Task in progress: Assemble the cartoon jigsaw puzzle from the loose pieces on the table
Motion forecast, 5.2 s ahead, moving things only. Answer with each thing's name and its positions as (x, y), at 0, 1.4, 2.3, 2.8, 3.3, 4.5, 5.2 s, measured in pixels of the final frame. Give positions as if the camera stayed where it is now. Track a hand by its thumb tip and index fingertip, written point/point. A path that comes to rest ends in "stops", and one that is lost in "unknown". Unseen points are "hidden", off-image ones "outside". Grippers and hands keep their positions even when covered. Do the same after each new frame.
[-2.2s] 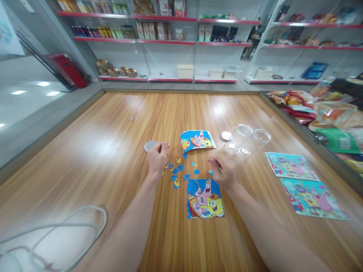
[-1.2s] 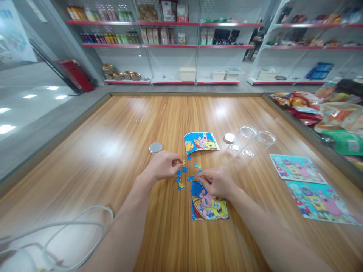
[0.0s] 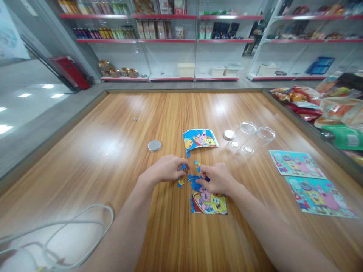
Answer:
blue jigsaw piece: hidden hidden (188, 169) (188, 169) (188, 169) (189, 178) (191, 178)
left hand: (184, 174)/(189, 172) (187, 181)/(188, 176) (178, 161)/(179, 160) (182, 168)/(181, 164) (182, 168)/(181, 165) (190, 172)/(186, 177) (189, 179)/(187, 177)
right hand: (199, 181)/(205, 179) (198, 180)/(205, 179) (199, 179)/(206, 179) (224, 154)/(230, 162) (221, 155)/(228, 164) (221, 155)/(226, 163) (206, 170)/(213, 174)

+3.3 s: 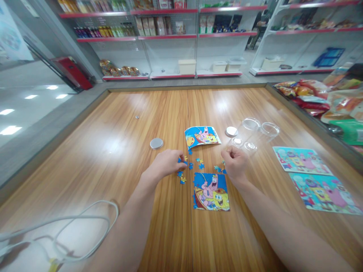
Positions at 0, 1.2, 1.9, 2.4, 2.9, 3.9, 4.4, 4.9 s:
blue jigsaw piece: (191, 166) (192, 175) stops
left hand: (184, 165)/(183, 162) (192, 170)/(188, 174) (191, 176)/(189, 174) (191, 176)/(192, 174) (192, 176)/(191, 174) (176, 165)/(173, 166) (184, 170)/(180, 169) (203, 186)/(201, 174)
right hand: (224, 152)/(231, 160) (223, 152)/(228, 160) (208, 168)/(215, 171) (205, 171)/(212, 173) (206, 167)/(214, 171) (212, 160)/(218, 167) (218, 154)/(224, 163) unknown

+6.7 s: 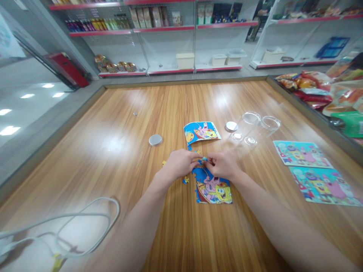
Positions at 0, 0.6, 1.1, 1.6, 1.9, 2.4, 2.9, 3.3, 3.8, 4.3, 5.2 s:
blue jigsaw piece: hidden hidden hidden hidden hidden hidden (189, 157) (190, 162) (188, 163) (187, 167) (187, 167)
left hand: (197, 162)/(201, 157) (193, 156)/(196, 152) (190, 162)/(189, 163) (185, 164)/(191, 163) (187, 167)/(190, 164) (185, 163)/(191, 159) (186, 164)/(191, 163) (188, 165)/(190, 162) (184, 163)/(190, 162) (173, 158)/(180, 154) (176, 158)/(181, 152)
right hand: (207, 162)/(212, 165) (206, 158)/(206, 154) (203, 162)/(203, 162) (199, 173)/(201, 175) (198, 170)/(200, 173) (199, 169)/(200, 171) (199, 164)/(201, 167) stops

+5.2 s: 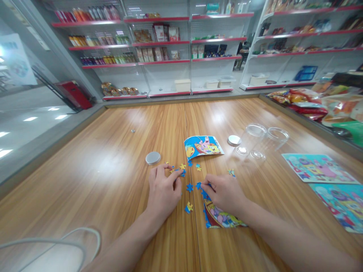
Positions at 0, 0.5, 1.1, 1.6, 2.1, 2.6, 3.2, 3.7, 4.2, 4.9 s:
blue jigsaw piece: (183, 174) (185, 181) (184, 184) (190, 186) (195, 186) (197, 186) (197, 186) (195, 186) stops
left hand: (177, 178)/(182, 171) (184, 186)/(185, 168) (178, 182)/(184, 178) (187, 188)/(190, 183) (191, 188)/(194, 183) (192, 192)/(199, 194) (191, 191)/(199, 193) (188, 189)/(194, 193) (207, 222)/(211, 201) (191, 188)/(194, 184)
right hand: (204, 185)/(206, 189) (204, 185)/(206, 188) (204, 185)/(206, 189) (204, 185)/(207, 190) (204, 185)/(206, 190) (204, 185)/(206, 190) (204, 185)/(205, 190) (204, 185)/(206, 189) (213, 171)/(217, 177) (201, 191)/(199, 194)

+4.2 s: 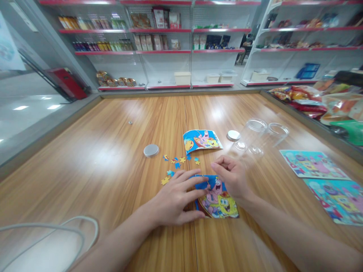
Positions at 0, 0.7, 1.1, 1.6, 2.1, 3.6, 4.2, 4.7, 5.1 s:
left hand: (204, 213)/(209, 193) (189, 181)/(192, 177) (189, 181)/(191, 178) (188, 181)/(190, 179) (188, 181)/(189, 179) (212, 222)/(219, 198) (211, 219)/(215, 200) (170, 169)/(175, 168) (174, 167)/(175, 165)
right hand: (212, 164)/(215, 171) (199, 183)/(197, 186) (199, 182)/(203, 190) (200, 183)/(205, 189) (206, 181)/(208, 186) (251, 159)/(253, 167) (217, 182)/(224, 178) (227, 178)/(231, 175) (220, 181)/(228, 175)

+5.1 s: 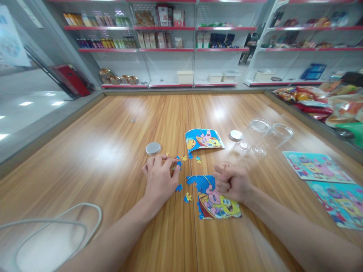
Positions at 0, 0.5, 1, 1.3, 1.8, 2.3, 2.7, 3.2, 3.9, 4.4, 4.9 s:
blue jigsaw piece: (178, 169) (185, 171) (187, 173) (187, 177) (187, 179) (188, 179) (188, 179) (190, 178) stops
left hand: (175, 165)/(177, 163) (183, 170)/(182, 170) (183, 173)/(182, 172) (182, 176)/(182, 176) (183, 179)/(184, 177) (182, 179)/(184, 178) (183, 179)/(184, 176) (184, 177)/(186, 176) (183, 176)/(186, 176) (184, 176)/(192, 176) (186, 176)/(192, 177)
right hand: (222, 181)/(230, 175) (215, 185)/(226, 179) (210, 184)/(221, 182) (209, 184)/(220, 181) (202, 188)/(203, 190) (198, 184)/(196, 186) (198, 184)/(196, 186) (198, 184)/(196, 186) (207, 178)/(211, 185) (207, 179)/(200, 177) (205, 178)/(199, 176)

